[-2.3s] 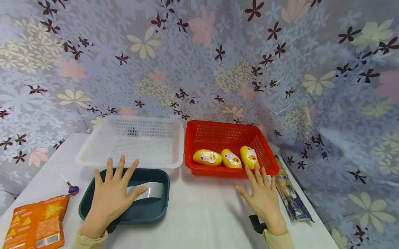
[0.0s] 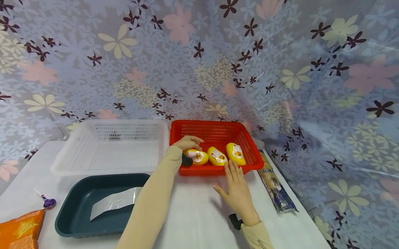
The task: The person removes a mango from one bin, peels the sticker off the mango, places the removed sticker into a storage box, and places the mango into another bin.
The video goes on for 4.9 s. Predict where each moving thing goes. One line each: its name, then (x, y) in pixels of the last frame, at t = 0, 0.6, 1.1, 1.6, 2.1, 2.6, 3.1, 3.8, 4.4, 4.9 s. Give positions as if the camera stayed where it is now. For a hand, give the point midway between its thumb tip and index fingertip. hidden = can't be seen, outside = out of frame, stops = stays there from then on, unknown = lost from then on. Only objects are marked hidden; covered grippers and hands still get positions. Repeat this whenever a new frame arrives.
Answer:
yellow mango: (196, 157) (196, 157) (198, 157) (201, 149) (208, 141) (205, 149) (198, 173) (181, 210) (183, 216) (182, 217)
white fruit sticker: (196, 156) (196, 156) (200, 157) (205, 145) (209, 139) (206, 146) (199, 170) (183, 202) (186, 208) (186, 209)
left hand: (208, 145) (207, 150) (203, 154) (210, 142) (215, 132) (210, 139) (205, 161) (188, 195) (190, 201) (187, 202)
right hand: (225, 174) (224, 173) (225, 174) (224, 173) (224, 173) (218, 171) (209, 178) (191, 208) stops

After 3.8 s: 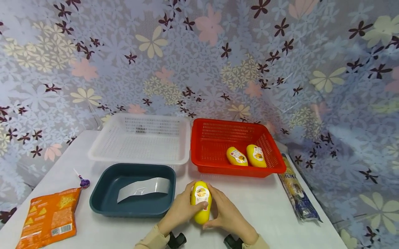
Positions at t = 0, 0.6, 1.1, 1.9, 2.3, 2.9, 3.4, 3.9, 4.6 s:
yellow mango: (201, 203) (203, 208) (202, 209) (199, 198) (199, 209) (194, 209) stops
white fruit sticker: (201, 196) (203, 203) (204, 204) (223, 214) (182, 185) (129, 165) (112, 166) (112, 164) (111, 161)
left hand: (206, 191) (208, 197) (205, 197) (222, 207) (184, 180) (128, 162) (111, 164) (111, 162) (116, 162)
right hand: (209, 203) (208, 206) (208, 206) (207, 209) (207, 206) (199, 183) (147, 176) (141, 182) (142, 204)

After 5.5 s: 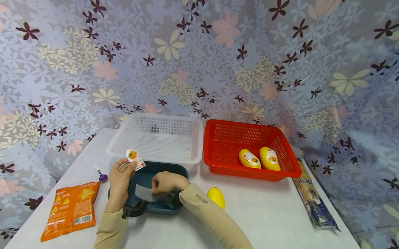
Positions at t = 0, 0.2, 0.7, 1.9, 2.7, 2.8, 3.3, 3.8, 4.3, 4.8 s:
yellow mango: (215, 202) (215, 202) (215, 202) (215, 202) (215, 202) (215, 202) (215, 202) (214, 208) (212, 208) (214, 188)
white fruit sticker: (135, 160) (140, 159) (155, 163) (155, 172) (152, 182) (153, 183) (155, 176) hidden hidden hidden
white backing paper strip: (152, 194) (157, 182) (162, 178) (160, 186) (153, 191) (154, 192) (160, 188) stops
left hand: (139, 160) (142, 158) (155, 159) (161, 162) (159, 168) (160, 169) (165, 170) (170, 167) (169, 163) (172, 164)
right hand: (160, 192) (161, 178) (167, 166) (165, 178) (187, 172) (195, 174) (219, 189) (210, 200) (210, 199) (213, 178)

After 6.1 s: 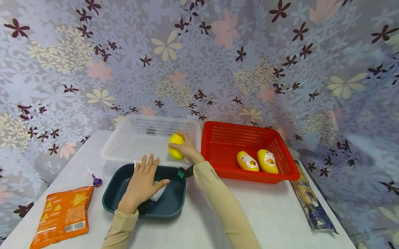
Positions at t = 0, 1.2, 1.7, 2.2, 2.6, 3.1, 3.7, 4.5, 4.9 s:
right hand: (178, 138) (210, 142) (255, 166) (262, 174) (260, 176) stops

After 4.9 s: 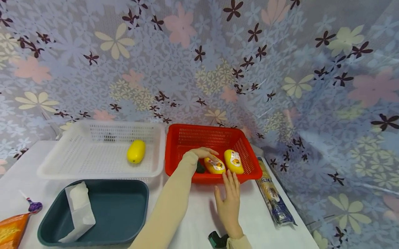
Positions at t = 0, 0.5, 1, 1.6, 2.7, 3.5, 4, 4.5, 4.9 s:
yellow mango: (214, 165) (220, 168) (219, 165) (220, 158) (206, 174) (188, 202) (185, 212) stops
white fruit sticker: (216, 164) (224, 170) (224, 166) (223, 159) (211, 175) (190, 200) (187, 205) stops
left hand: (223, 157) (226, 162) (225, 160) (223, 151) (209, 167) (190, 198) (188, 206) (187, 207) (189, 199)
right hand: (224, 179) (224, 179) (224, 179) (225, 178) (228, 172) (205, 183) (199, 190) (189, 204) (188, 205)

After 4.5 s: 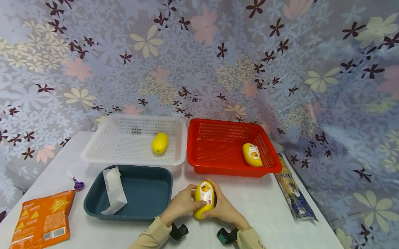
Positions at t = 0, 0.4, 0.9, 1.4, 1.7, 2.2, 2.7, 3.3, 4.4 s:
white fruit sticker: (206, 193) (206, 193) (207, 194) (213, 194) (182, 189) (136, 173) (119, 174) (124, 169) (113, 167)
left hand: (207, 195) (209, 188) (209, 182) (216, 179) (184, 175) (134, 162) (120, 162) (120, 160) (115, 160)
right hand: (209, 193) (208, 194) (208, 194) (206, 197) (207, 193) (207, 191) (206, 190) (185, 176) (131, 197)

